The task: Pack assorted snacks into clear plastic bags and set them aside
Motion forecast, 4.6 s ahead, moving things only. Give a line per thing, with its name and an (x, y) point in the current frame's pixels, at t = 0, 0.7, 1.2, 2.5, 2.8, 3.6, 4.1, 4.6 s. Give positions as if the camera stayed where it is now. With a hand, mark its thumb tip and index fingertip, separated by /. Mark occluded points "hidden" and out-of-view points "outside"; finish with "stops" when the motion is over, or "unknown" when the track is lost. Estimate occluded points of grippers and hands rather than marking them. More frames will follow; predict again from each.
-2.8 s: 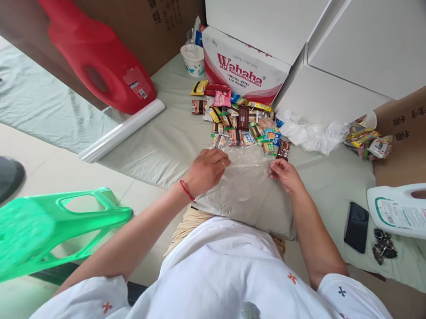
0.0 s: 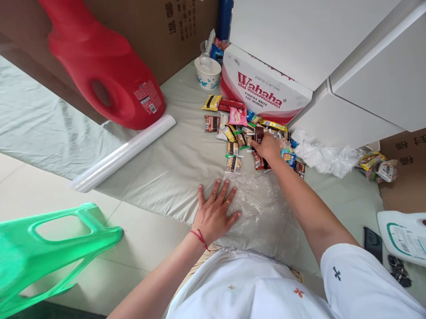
clear plastic wrap sheet: (258, 206) (258, 206) (258, 206) (258, 206) (258, 206) (258, 206) (258, 206) (268, 212)
long dark brown snack packet: (258, 135) (227, 108) (274, 122) (264, 162) (269, 178) (255, 208) stops
pink snack packet: (238, 115) (238, 115) (238, 115) (263, 172) (265, 185) (252, 198) (258, 208) (258, 208)
long red snack bar: (233, 105) (249, 119) (260, 128) (266, 137) stops
left hand: (239, 212)/(237, 189) (239, 212)/(237, 189) (239, 211)/(236, 189) (238, 211)/(236, 189) (238, 210)/(236, 189) (241, 220)/(236, 189) (239, 222)/(235, 191) (240, 267)/(247, 219)
right hand: (252, 141)/(263, 139) (226, 117)/(235, 106) (266, 129)/(273, 127) (262, 173)/(261, 157) (269, 191)/(265, 171) (260, 216)/(254, 200) (270, 252)/(265, 228) (288, 222)/(281, 222)

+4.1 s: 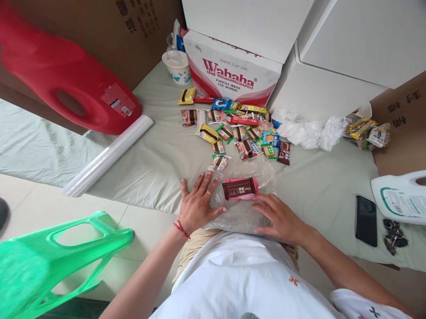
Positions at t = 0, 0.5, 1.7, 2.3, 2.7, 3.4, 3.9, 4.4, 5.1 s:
clear plastic wrap sheet: (243, 191) (246, 192) (241, 187) (245, 184) (245, 185) (244, 192) (254, 193) (255, 196) (256, 196)
long dark brown snack packet: (238, 188) (238, 188) (238, 188) (241, 187) (241, 188) (237, 190) (245, 191) (246, 193) (248, 194)
left hand: (226, 207)/(219, 179) (220, 243)/(223, 200) (252, 241)/(259, 243) (229, 191)/(229, 183) (230, 190)/(231, 184) (211, 192)/(210, 192) (240, 191)/(238, 194) (241, 199)/(246, 192) (247, 202)/(248, 193)
right hand: (255, 229)/(249, 208) (269, 199)/(263, 200) (253, 172)/(257, 175) (252, 161)/(251, 161) (234, 166)/(234, 167) (240, 205)/(225, 203) (239, 206)/(228, 203) (274, 183)/(266, 180) (267, 189)/(270, 195)

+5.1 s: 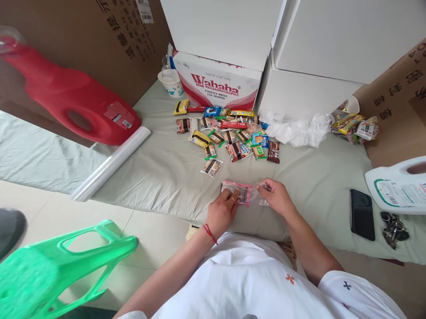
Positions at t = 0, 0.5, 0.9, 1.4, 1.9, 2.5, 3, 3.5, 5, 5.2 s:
clear plastic wrap sheet: (244, 192) (225, 189) (229, 192) (223, 191) (222, 191) (227, 198) (309, 149) (360, 118) stops
clear plastic wrap sheet: hidden hidden hidden hidden hidden hidden hidden (300, 139) (241, 184) (242, 184)
long dark brown snack packet: (238, 192) (237, 191) (236, 190) (234, 189) (233, 187) (230, 199) hidden hidden hidden hidden
pink snack packet: (240, 193) (227, 185) (234, 189) (228, 190) (226, 190) (227, 199) (304, 152) (360, 118) stops
left hand: (237, 200)/(239, 192) (231, 206)/(238, 207) (227, 192)/(235, 185) (233, 201)/(231, 182) (225, 183)/(228, 180) (229, 185)/(228, 178) (217, 190)/(218, 188) (220, 196)/(225, 195) (240, 188)/(239, 189) (244, 191)/(242, 192)
right hand: (254, 185)/(259, 192) (227, 197)/(222, 192) (223, 216)/(221, 198) (242, 204)/(232, 196) (235, 193)/(227, 182) (235, 199)/(235, 197) unknown

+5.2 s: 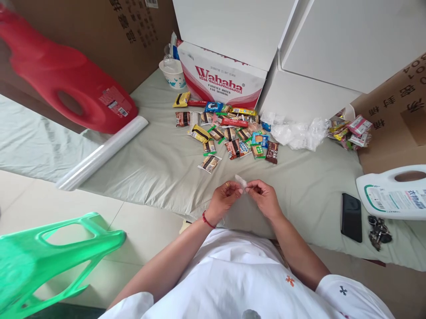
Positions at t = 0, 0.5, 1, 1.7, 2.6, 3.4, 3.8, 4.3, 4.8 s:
clear plastic wrap sheet: (241, 182) (245, 192) (243, 200) (241, 192) (254, 193) (244, 186) (238, 184) (239, 182) (257, 180)
left hand: (243, 189)/(240, 190) (238, 187)/(235, 192) (239, 189)/(238, 194) (231, 178)/(230, 184) (244, 183)/(238, 195) (210, 171)/(204, 178) (258, 213)/(255, 203) (262, 192)/(262, 192) (259, 192)/(262, 191)
right hand: (244, 189)/(245, 189) (254, 188)/(254, 188) (247, 194)/(247, 190) (247, 187)/(247, 184) (268, 178)/(269, 183) (279, 178)/(279, 182) (270, 173)/(270, 178) (277, 171)/(272, 176) (286, 181)/(281, 186)

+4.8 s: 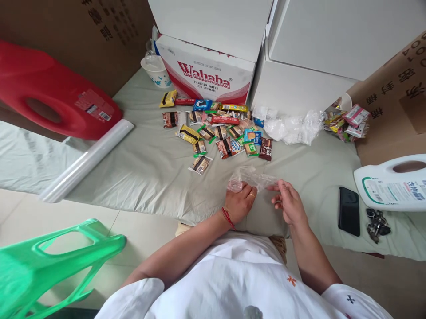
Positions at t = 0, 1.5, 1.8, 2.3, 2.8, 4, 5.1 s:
clear plastic wrap sheet: (250, 179) (244, 181) (245, 181) (244, 183) (242, 177) (236, 197) (237, 183)
left hand: (253, 192)/(256, 190) (246, 195)/(244, 198) (246, 195)/(243, 197) (245, 191)/(241, 193) (241, 178)/(241, 180) (168, 196)/(169, 205) (215, 202)/(223, 203)
right hand: (279, 180)/(275, 184) (260, 201)/(261, 202) (259, 198)/(260, 200) (250, 187)/(255, 189) (242, 184)/(249, 180) (275, 167)/(277, 169) (266, 159)/(270, 159)

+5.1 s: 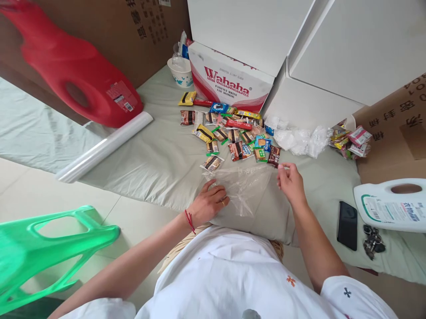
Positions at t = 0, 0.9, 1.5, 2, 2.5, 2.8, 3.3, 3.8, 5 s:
clear plastic wrap sheet: (245, 186) (248, 196) (240, 189) (244, 189) (251, 192) (249, 188) (249, 196) stops
small brown snack packet with white lettering: (274, 156) (274, 156) (274, 156) (274, 156) (274, 156) (274, 156) (274, 156) hidden (250, 127)
left hand: (225, 201)/(231, 203) (211, 197)/(217, 199) (213, 197)/(219, 201) (202, 186)/(212, 189) (239, 185)/(241, 181) (237, 195)/(235, 178) (235, 203)/(234, 182) stops
right hand: (277, 166)/(280, 167) (277, 192)/(276, 184) (257, 190)/(256, 179) (226, 217)/(226, 218) unknown

